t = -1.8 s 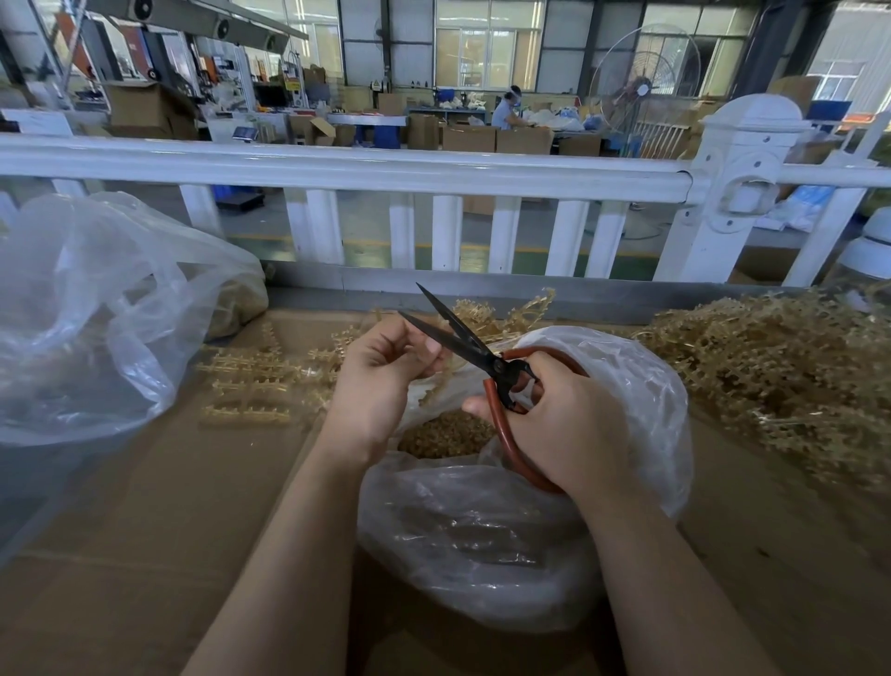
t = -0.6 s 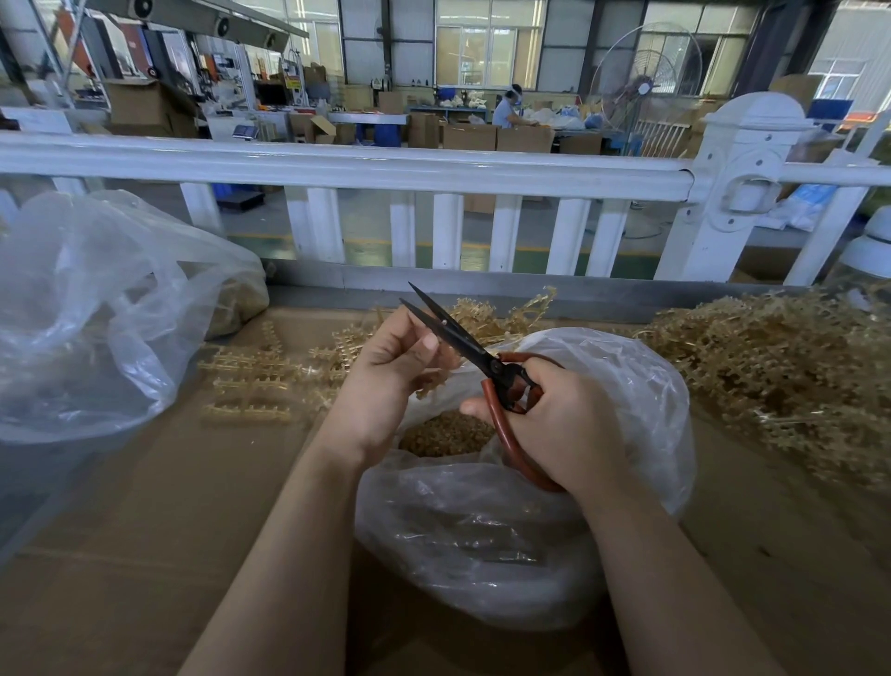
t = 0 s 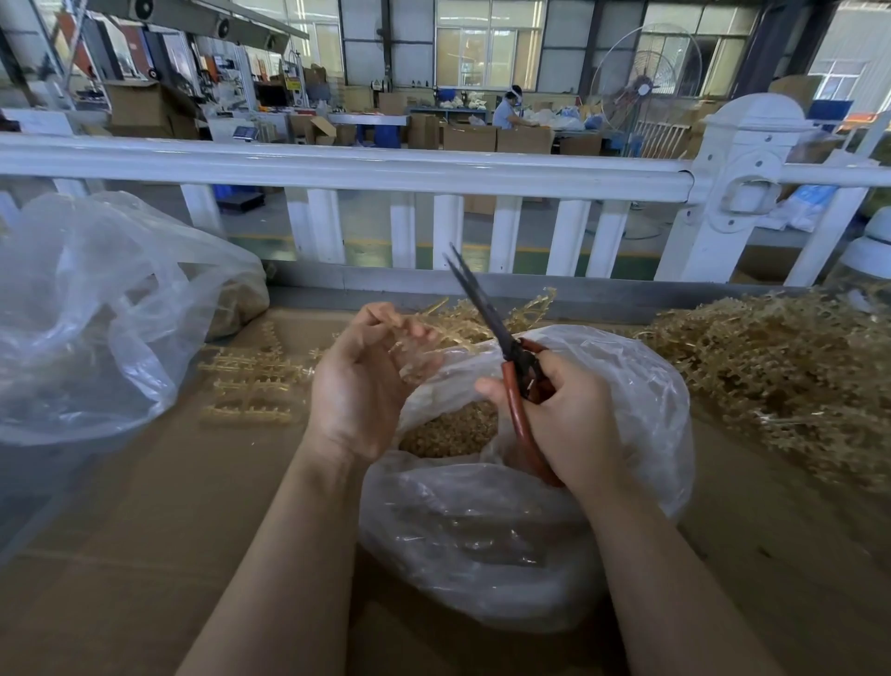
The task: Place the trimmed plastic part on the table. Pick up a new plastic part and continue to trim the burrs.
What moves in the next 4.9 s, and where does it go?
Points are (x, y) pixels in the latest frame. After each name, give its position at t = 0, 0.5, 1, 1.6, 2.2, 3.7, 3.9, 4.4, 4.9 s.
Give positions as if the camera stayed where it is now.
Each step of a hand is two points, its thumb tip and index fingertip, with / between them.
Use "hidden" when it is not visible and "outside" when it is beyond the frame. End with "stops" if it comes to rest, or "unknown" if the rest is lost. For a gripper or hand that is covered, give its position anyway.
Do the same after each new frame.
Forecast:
red-handled scissors: (514, 354) (531, 342) (528, 345) (562, 333) (565, 336) (544, 343) (543, 341) (593, 327) (586, 329)
amber branched plastic part: (429, 342) (433, 389) (443, 383) (400, 323) (257, 375) (256, 389) stops
amber branched plastic part: hidden hidden hidden hidden hidden (419, 290) (458, 274) (508, 347) (492, 350)
left hand: (394, 332)/(401, 329) (379, 342)/(391, 346) (398, 343)/(411, 340) (336, 296)/(343, 297) (237, 366)/(233, 365) (400, 303)/(401, 292) (398, 298)/(411, 282) (440, 347)/(461, 338) (439, 336)/(447, 336)
right hand: (475, 383)/(503, 383) (500, 361)/(493, 386) (489, 376)/(488, 381) (519, 355)/(509, 362) (522, 353)/(520, 363) (504, 362)/(508, 386) (505, 362)/(506, 375) (548, 350)/(530, 344) (534, 348)/(525, 349)

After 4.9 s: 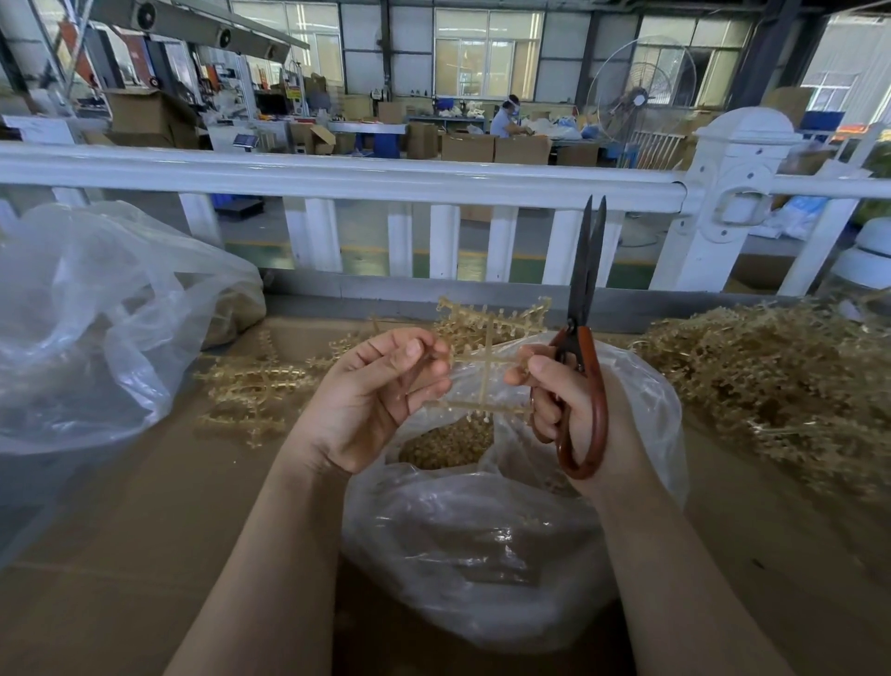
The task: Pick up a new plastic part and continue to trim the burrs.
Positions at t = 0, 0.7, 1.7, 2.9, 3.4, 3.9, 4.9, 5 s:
red-handled scissors: (576, 339) (570, 336) (562, 343) (501, 372) (494, 376) stops
amber branched plastic part: (484, 360) (475, 375) (478, 382) (414, 336) stops
left hand: (431, 346)/(440, 345) (467, 392)/(468, 385) (483, 345)/(462, 390) (445, 339)/(454, 346) (443, 345)/(460, 353) (443, 345)/(457, 353) (451, 351)/(464, 357) (451, 350)/(461, 354)
right hand: (526, 357)/(517, 358) (532, 342)/(511, 363) (508, 363)/(513, 367) (460, 403)/(494, 382) (452, 411)/(497, 381) (454, 409)/(496, 391) stops

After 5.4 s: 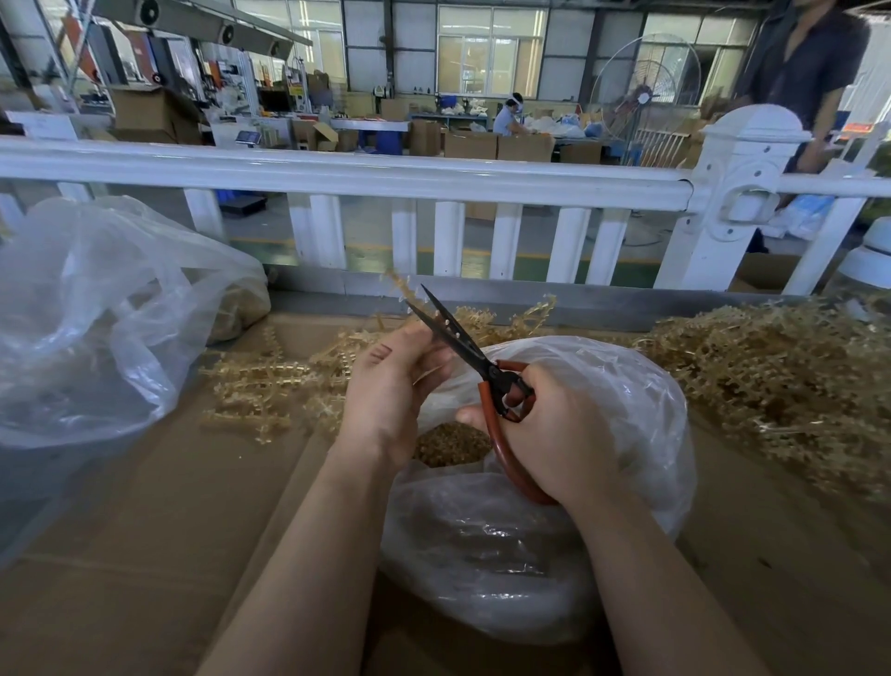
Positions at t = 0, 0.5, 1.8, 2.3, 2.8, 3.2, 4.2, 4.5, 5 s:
red-handled scissors: (496, 376) (499, 377) (506, 368) (506, 368) (521, 355) (521, 352) (500, 376) stops
amber branched plastic part: (418, 332) (420, 329) (450, 341) (446, 341) (468, 358) (475, 347) (447, 362) stops
left hand: (430, 332)/(448, 329) (441, 332)/(445, 330) (471, 342)/(481, 344) (460, 339)/(462, 335) (493, 363)/(489, 369) (467, 333)/(441, 335) (445, 352)/(452, 364) (449, 353)/(459, 363) (457, 352)/(469, 354)
right hand: (457, 412)/(499, 394) (455, 414)/(503, 395) (472, 399)/(513, 385) (470, 401)/(504, 387) (492, 371)/(501, 382) (495, 381)/(500, 381) (467, 405)/(499, 381) stops

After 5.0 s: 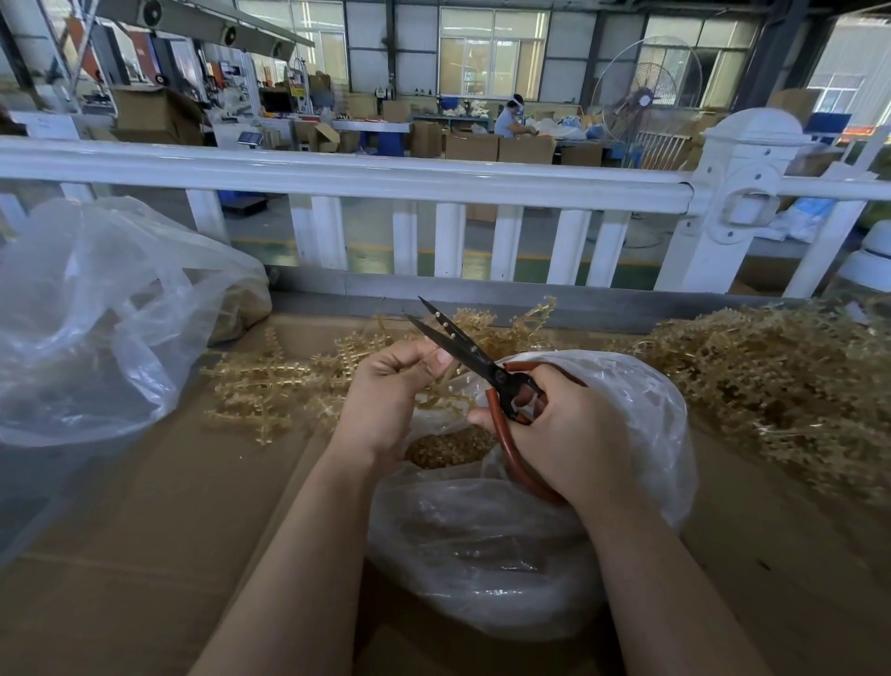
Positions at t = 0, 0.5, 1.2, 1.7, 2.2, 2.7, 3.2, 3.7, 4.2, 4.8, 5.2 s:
red-handled scissors: (501, 378) (500, 377) (497, 384) (496, 384) (497, 376) (498, 375) (499, 375) (499, 374) (508, 367) (575, 340) (578, 338)
amber branched plastic part: (445, 362) (450, 368) (437, 373) (437, 373) (444, 370) (447, 373) (452, 378) (451, 378) (465, 382) (475, 345) (480, 357)
left hand: (455, 355)/(467, 357) (456, 366)/(464, 367) (438, 360)/(448, 350) (437, 360)/(446, 353) (452, 356)/(458, 342) (448, 359)/(459, 351) (455, 371)/(458, 366) (449, 360)/(459, 349) (469, 361)/(471, 355) (472, 352)/(431, 320) (478, 378)/(482, 367)
right hand: (471, 407)/(495, 388) (466, 410)/(499, 387) (466, 416)/(493, 393) (464, 413)/(491, 391) (465, 409)/(497, 385) (465, 408)/(493, 379) (464, 411)/(493, 390) (463, 407)/(495, 385) (474, 396)/(485, 391) (524, 355)/(523, 363) (531, 354)/(523, 359)

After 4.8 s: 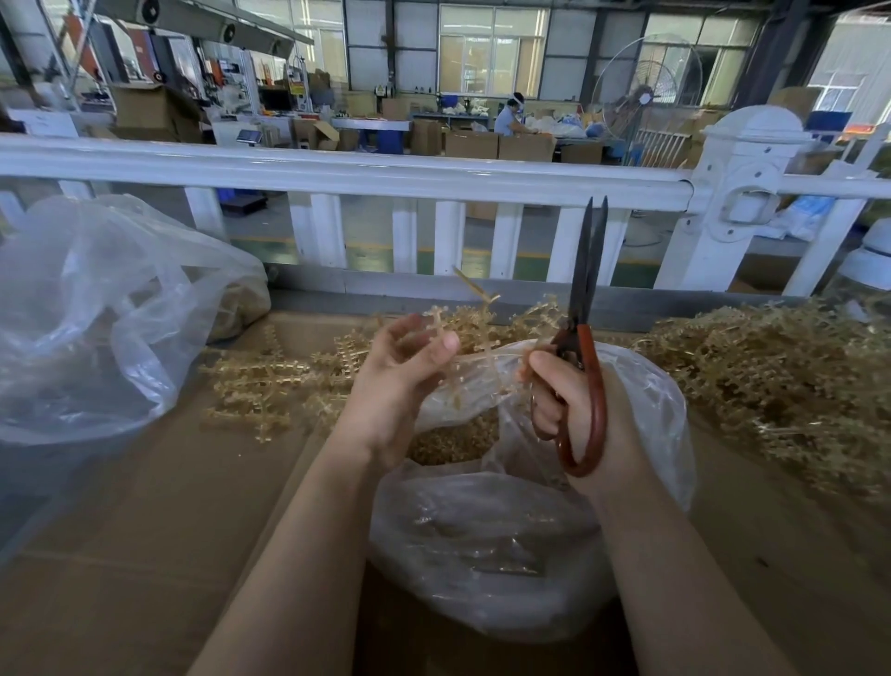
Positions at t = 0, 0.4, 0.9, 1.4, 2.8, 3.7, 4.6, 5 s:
red-handled scissors: (576, 337) (579, 336) (566, 338) (537, 342) (499, 379) stops
amber branched plastic part: (476, 343) (482, 354) (478, 355) (459, 346) (400, 322) (397, 325) (406, 325) (405, 326)
left hand: (473, 349)/(432, 318) (479, 375)/(484, 364) (497, 385)/(498, 390) (491, 368)/(488, 369) (446, 358)/(444, 345) (447, 354)/(439, 341) (452, 349)/(451, 351) (444, 355)/(457, 354)
right hand: (525, 353)/(525, 361) (532, 351)/(524, 357) (523, 354)/(518, 365) (485, 373)/(493, 374) (463, 417)/(503, 392) (471, 411)/(498, 383) (471, 412)/(501, 386) (474, 406)/(506, 384)

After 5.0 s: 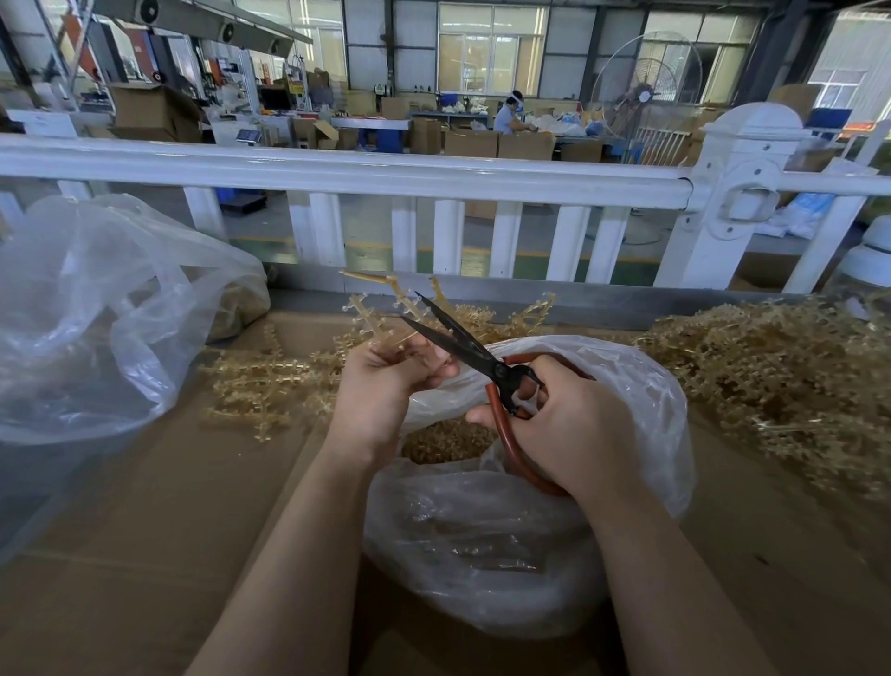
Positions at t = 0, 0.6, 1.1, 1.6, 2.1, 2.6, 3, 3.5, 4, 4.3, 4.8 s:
red-handled scissors: (501, 372) (499, 373) (507, 357) (515, 356) (498, 372) stops
amber branched plastic part: (404, 325) (404, 323) (429, 347) (437, 349) (415, 336) (412, 334) (411, 334) (412, 334) (413, 332) (432, 337) (431, 338)
left hand: (443, 353)/(455, 352) (449, 352)/(447, 351) (479, 375)/(477, 371) (476, 365)/(467, 369) (440, 352)/(444, 353) (442, 351)/(444, 350) (444, 343)/(450, 339) (436, 336)/(428, 337) (432, 339)/(431, 336) (439, 352)/(436, 356) (443, 353)/(438, 355)
right hand: (473, 404)/(505, 382) (467, 407)/(505, 398) (471, 377)/(486, 391) (488, 375)/(493, 390) (466, 404)/(498, 380) (466, 403)/(500, 384) stops

